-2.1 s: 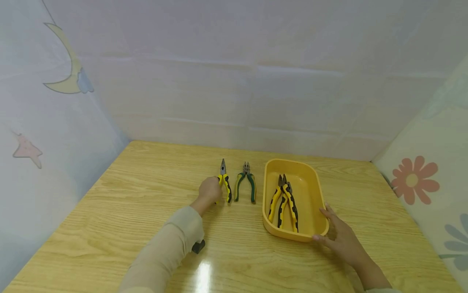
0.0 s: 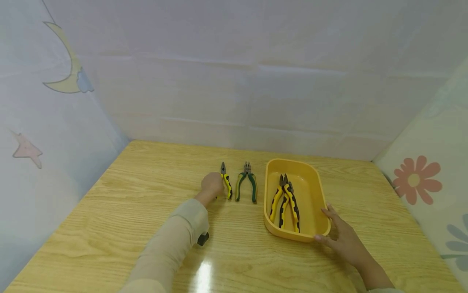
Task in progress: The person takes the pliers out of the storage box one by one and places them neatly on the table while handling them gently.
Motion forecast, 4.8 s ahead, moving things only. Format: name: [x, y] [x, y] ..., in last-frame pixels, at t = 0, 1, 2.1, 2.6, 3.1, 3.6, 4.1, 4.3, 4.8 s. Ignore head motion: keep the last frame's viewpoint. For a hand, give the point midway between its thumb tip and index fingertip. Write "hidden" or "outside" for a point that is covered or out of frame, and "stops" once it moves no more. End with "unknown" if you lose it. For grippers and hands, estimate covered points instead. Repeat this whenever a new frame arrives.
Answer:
left hand: [224, 186] [223, 187] [236, 185] [256, 189] [271, 193] [285, 201] [291, 208] stops

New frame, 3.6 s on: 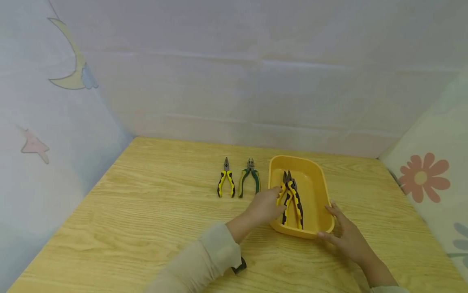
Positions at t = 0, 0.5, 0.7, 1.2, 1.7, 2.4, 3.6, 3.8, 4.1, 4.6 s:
yellow-black diagonal cutting pliers: [287, 189] [287, 189] [287, 189] [287, 189] [287, 188] [287, 188] [295, 187] [294, 183] [295, 181] hidden
left hand: [289, 198] [294, 205] [294, 205] [293, 207] [293, 206] [292, 207] [292, 207] [293, 204] [294, 200] unknown

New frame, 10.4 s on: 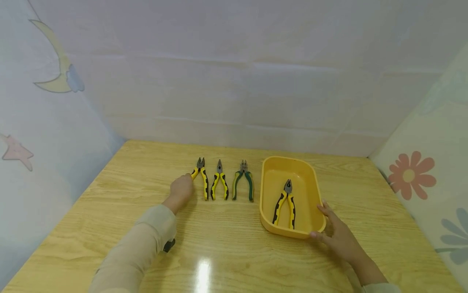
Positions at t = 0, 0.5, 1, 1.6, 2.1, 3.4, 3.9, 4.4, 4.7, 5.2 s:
left hand: [193, 183] [193, 182] [192, 188] [206, 180] [225, 182] [254, 194] [262, 197] [269, 199] [272, 198] [281, 201]

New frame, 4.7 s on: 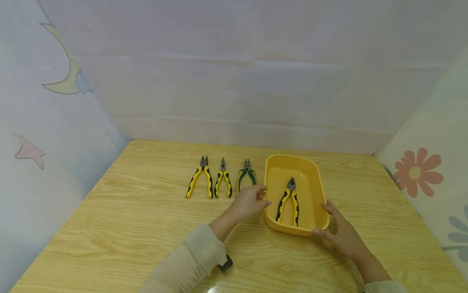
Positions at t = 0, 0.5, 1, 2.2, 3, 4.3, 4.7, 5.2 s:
large yellow-black combination pliers: [290, 196] [290, 196] [290, 196] [290, 196] [291, 196] hidden [297, 188] [290, 181]
left hand: [275, 196] [284, 198] [294, 204] [290, 212] [289, 214] unknown

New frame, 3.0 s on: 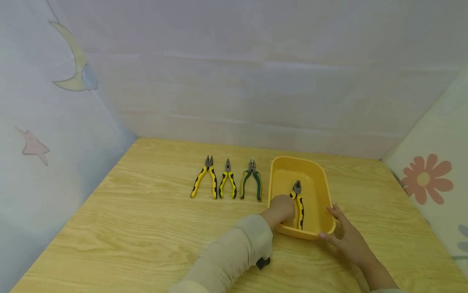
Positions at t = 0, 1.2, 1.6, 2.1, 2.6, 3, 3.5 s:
large yellow-black combination pliers: [296, 199] hidden [303, 191] [296, 184] [284, 181] [270, 178] [258, 175]

